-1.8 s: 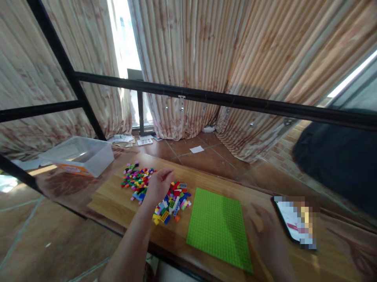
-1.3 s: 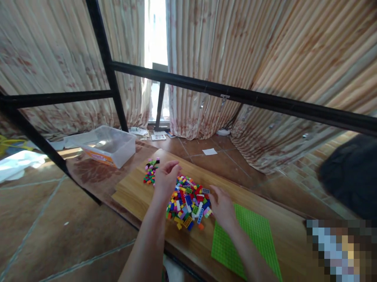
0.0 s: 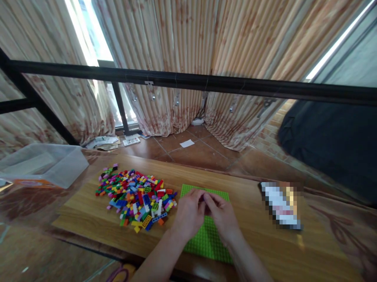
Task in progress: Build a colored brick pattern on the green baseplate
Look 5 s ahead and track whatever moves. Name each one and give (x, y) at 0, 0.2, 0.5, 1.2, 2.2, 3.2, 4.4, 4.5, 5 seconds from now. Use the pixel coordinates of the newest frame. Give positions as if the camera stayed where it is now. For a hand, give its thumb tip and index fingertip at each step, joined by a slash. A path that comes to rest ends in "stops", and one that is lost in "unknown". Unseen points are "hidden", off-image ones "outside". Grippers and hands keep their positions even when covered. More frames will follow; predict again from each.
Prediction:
light gray brick: hidden hidden (205, 200) (210, 202) (206, 204) (216, 204) hidden hidden hidden
left hand: (203, 202)/(209, 196) (202, 201)/(210, 199) (197, 196)/(202, 191) (163, 199)/(170, 196) (116, 211)/(123, 203) (193, 205)/(197, 205) (189, 207)/(197, 205) stops
right hand: (203, 195)/(200, 195) (208, 194)/(202, 196) (208, 193)/(202, 193) (209, 204)/(205, 198) (206, 204)/(204, 198) (217, 206)/(213, 203) (205, 211)/(201, 209) (204, 211)/(201, 209) (202, 212)/(199, 211)

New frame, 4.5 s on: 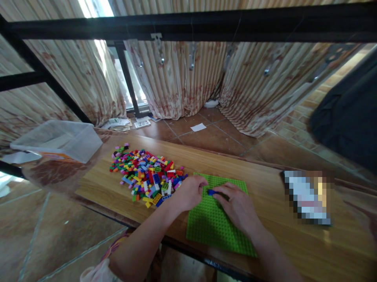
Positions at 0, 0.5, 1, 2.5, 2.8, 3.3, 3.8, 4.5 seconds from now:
light gray brick: hidden hidden hidden (232, 185) (232, 185) (233, 186) (219, 195) (219, 194)
left hand: (199, 189)/(207, 188) (199, 189)/(207, 189) (207, 189)/(207, 190) (207, 190)/(207, 192) (205, 187)/(207, 191) (210, 196)/(213, 196) (211, 195)/(214, 196) (217, 191)/(217, 193)
right hand: (215, 194)/(211, 192) (212, 195)/(208, 194) (211, 195)/(208, 195) (212, 196)/(208, 194) (220, 192)/(218, 187) (235, 188)/(229, 184) (223, 197)/(219, 195) (221, 197)/(216, 195)

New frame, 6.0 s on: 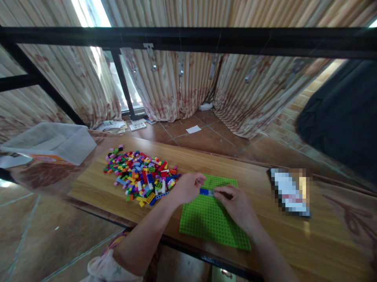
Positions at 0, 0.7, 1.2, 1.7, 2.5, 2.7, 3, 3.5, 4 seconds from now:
blue brick: hidden hidden hidden hidden hidden (150, 178) (148, 174) (197, 182) (214, 188)
left hand: (198, 184)/(207, 181) (205, 194)/(214, 185) (207, 195)/(213, 188) (166, 164)/(173, 163) (146, 177)/(153, 170) (149, 186)/(155, 173) (148, 180)/(154, 171) (199, 183)/(200, 190) (213, 184)/(215, 189)
right hand: (216, 192)/(213, 191) (215, 193)/(213, 194) (214, 196)/(212, 194) (217, 189)/(217, 188) (216, 187)/(214, 188) (215, 187)/(213, 188) (219, 185)/(217, 186) (223, 182)/(220, 181) (211, 192)/(210, 185)

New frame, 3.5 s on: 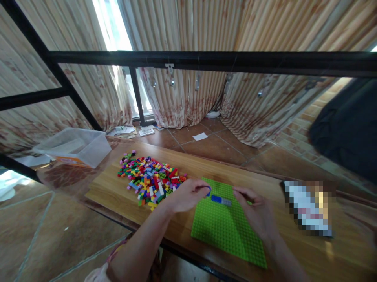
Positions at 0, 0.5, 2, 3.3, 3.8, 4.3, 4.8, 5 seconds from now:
blue brick: (209, 190) (226, 197) (234, 207) (238, 206) (238, 206) (234, 206) stops
left hand: (211, 192)/(212, 199) (225, 194)/(228, 199) (210, 195)/(215, 193) (225, 214)/(233, 212) (221, 216)/(234, 209) (207, 190)/(218, 179) (199, 183)/(207, 173) (197, 181)/(205, 172)
right hand: (235, 192)/(231, 190) (223, 202)/(221, 194) (235, 212)/(231, 203) (232, 211)/(229, 205) (233, 212)/(229, 202) (235, 211)/(231, 202) (233, 210)/(228, 203) (233, 208)/(229, 200)

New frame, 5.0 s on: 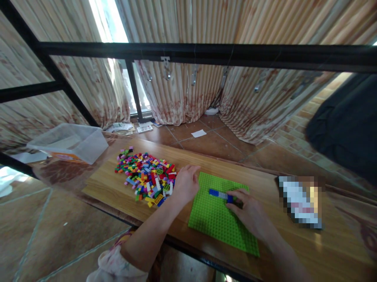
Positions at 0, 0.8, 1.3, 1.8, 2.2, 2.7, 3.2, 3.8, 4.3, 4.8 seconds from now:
left hand: (194, 176)/(202, 167) (156, 148)/(159, 146) (152, 148)/(152, 145) (155, 148)/(156, 146) (159, 150)/(159, 147) (155, 148)/(155, 146) (148, 148)/(149, 145) (141, 147)/(141, 144) (143, 147)/(144, 144) (181, 158)/(183, 156)
right hand: (228, 203)/(225, 195) (216, 185)/(214, 183) (183, 195)/(177, 189) (180, 188)/(179, 186) (180, 189)/(179, 185) (183, 180)/(182, 180) (169, 173)/(168, 166) (166, 178)/(165, 174) (160, 175)/(159, 171) (233, 194)/(229, 193)

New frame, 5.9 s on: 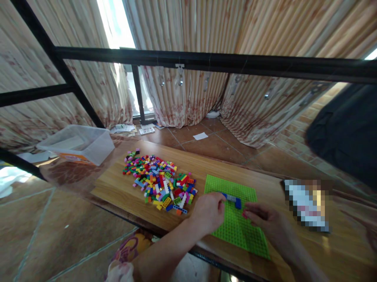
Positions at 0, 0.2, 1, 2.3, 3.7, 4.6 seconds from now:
red brick: (245, 215) (239, 215) stops
left hand: (221, 204)/(226, 203) (221, 209)/(226, 208) (232, 218)/(234, 219) (231, 221)/(236, 216) (215, 194)/(220, 192) (122, 144)/(132, 159)
right hand: (242, 212)/(242, 206) (238, 214)/(238, 207) (240, 210)/(239, 212) (239, 209)/(238, 213) (236, 205)/(241, 214) (183, 199)/(183, 199)

